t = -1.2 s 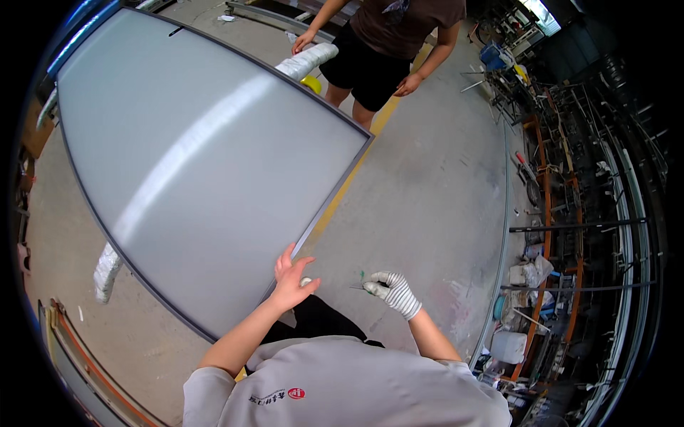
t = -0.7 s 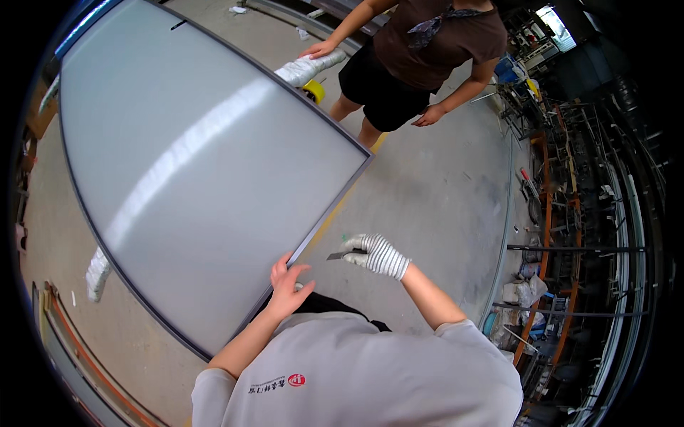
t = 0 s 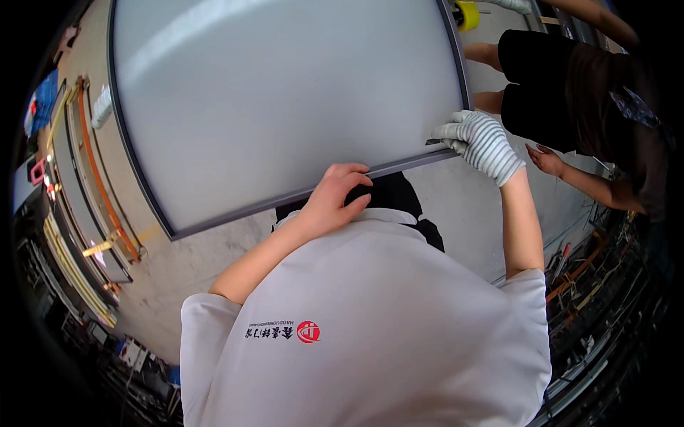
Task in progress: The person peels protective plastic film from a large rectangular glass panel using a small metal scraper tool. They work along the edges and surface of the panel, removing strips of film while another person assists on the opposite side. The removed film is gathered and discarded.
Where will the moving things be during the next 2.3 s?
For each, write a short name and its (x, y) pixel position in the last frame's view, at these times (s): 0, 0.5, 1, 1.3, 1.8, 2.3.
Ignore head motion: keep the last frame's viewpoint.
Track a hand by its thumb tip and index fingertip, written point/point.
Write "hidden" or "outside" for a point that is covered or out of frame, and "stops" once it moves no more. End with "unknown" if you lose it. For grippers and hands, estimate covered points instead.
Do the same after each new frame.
small metal scraper blade: (434, 141) (419, 145) (434, 155) (444, 149) (403, 158) (431, 146)
left hand: (365, 200)/(369, 186) (391, 185)/(390, 173) (402, 196)/(402, 188) (393, 191)/(392, 186) (406, 191)/(405, 188) (413, 198)/(411, 194)
right hand: (452, 141)/(440, 135) (433, 137)/(423, 137) (444, 148)/(435, 144) (453, 142)/(449, 138) (416, 139)/(402, 152) (431, 129)/(423, 143)

